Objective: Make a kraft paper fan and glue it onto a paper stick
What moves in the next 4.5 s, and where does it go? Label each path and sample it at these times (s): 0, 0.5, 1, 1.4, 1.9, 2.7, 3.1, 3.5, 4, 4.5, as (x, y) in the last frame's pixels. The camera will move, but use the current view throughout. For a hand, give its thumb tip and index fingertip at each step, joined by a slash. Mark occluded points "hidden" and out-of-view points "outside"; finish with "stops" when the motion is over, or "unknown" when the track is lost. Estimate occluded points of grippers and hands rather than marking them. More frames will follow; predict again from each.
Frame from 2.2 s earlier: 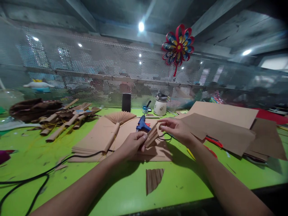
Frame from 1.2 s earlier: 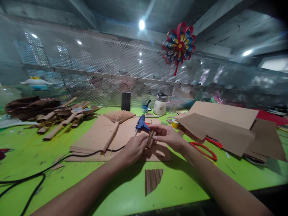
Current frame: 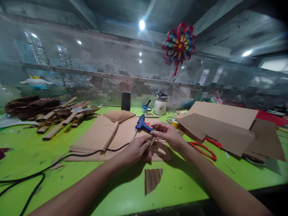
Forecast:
pleated kraft paper sheet: (152, 142) (154, 138) (148, 136) (150, 137) (150, 132) (153, 131) stops
left hand: (154, 141)/(157, 144) (156, 143)/(156, 150) (151, 136)/(151, 142) (152, 140)/(153, 144) (154, 140)/(154, 144) (154, 140)/(152, 146) stops
right hand: (153, 133)/(150, 126) (153, 133)/(152, 121) (151, 132)/(152, 136) (149, 135)/(152, 139) (148, 136)/(150, 136) (145, 137)/(148, 139) (153, 130)/(155, 134) (168, 116)/(169, 122) (149, 134)/(152, 137) (148, 136)/(151, 139)

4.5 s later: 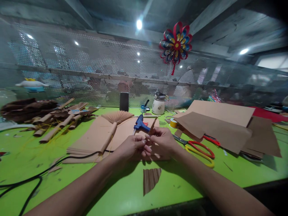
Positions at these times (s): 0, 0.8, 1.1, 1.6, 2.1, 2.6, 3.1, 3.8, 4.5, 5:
pleated kraft paper sheet: (151, 131) (146, 141) (146, 141) (156, 125) (167, 125) (145, 142) (145, 143) (149, 132) (142, 140) (142, 140)
left hand: (150, 143)/(149, 146) (144, 141)/(138, 147) (144, 140)/(139, 145) (146, 134)/(144, 138) (140, 131)/(140, 134) (140, 135)/(141, 135) (143, 136)/(141, 141) (148, 134)/(146, 139) (146, 130)/(140, 135) (140, 125)/(134, 135)
right hand: (146, 136)/(149, 139) (145, 142)/(141, 143) (146, 142)/(142, 145) (153, 130)/(155, 135) (164, 117)/(165, 126) (153, 143)/(151, 143) (153, 141)/(150, 143) (147, 134)/(146, 137) (150, 140)/(151, 141) (152, 143)/(152, 143)

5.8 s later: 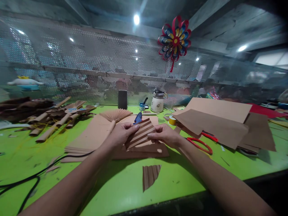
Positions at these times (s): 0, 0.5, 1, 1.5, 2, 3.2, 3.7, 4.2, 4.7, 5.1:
pleated kraft paper sheet: (141, 134) (143, 133) (149, 131) (151, 128) (145, 129) (135, 144) (134, 143) (145, 125) (145, 128) (147, 129)
red and yellow scissors: (197, 144) (197, 144) (197, 144) (197, 144) (197, 144) (197, 144) (197, 144) (197, 144) (197, 144) (191, 143)
left hand: (143, 126)/(137, 134) (142, 126)/(139, 132) (152, 137)/(148, 130) (151, 129)/(152, 131) (143, 127)/(140, 132) (143, 132)/(143, 140) unknown
right hand: (149, 137)/(150, 139) (151, 133)/(147, 134) (157, 119)/(155, 126) (155, 123)/(156, 130) (147, 135)/(146, 139) (140, 145)/(139, 140) (139, 145)/(138, 141) (151, 128)/(154, 128) (160, 125)/(162, 131) (202, 153)/(189, 139)

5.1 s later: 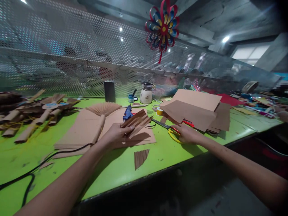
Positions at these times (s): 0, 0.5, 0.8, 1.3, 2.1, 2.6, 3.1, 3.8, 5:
pleated kraft paper sheet: (136, 123) (138, 125) (138, 122) (143, 120) (149, 127) (149, 129) (150, 131) (150, 132) (152, 138)
red and yellow scissors: (173, 131) (177, 132) (188, 139) (168, 159) (167, 170) (167, 172) (168, 175) (167, 175) (168, 179)
left hand: (137, 128)/(134, 131) (138, 130)/(137, 130) (139, 127)/(138, 128) (144, 128)/(145, 127) (149, 135)/(150, 132) (148, 135)/(151, 130) (148, 138)/(152, 131) (149, 138)/(153, 133) (153, 144)/(157, 142)
right hand: (181, 138)/(172, 128) (182, 136)/(176, 129) (185, 147)/(180, 134) (160, 157)/(159, 152) (160, 167)/(158, 160) (160, 168)/(159, 160) (159, 172)/(159, 163) (160, 171)/(158, 165) (161, 175)/(156, 168)

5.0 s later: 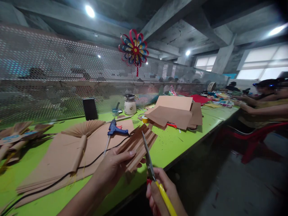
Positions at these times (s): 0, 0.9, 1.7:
pleated kraft paper sheet: (137, 147) (141, 152) (146, 159)
left hand: (138, 153)/(142, 150) (141, 159)/(146, 163) (146, 166)/(152, 169)
right hand: (150, 181)/(146, 177) (154, 181)/(147, 178) (157, 182)/(147, 177)

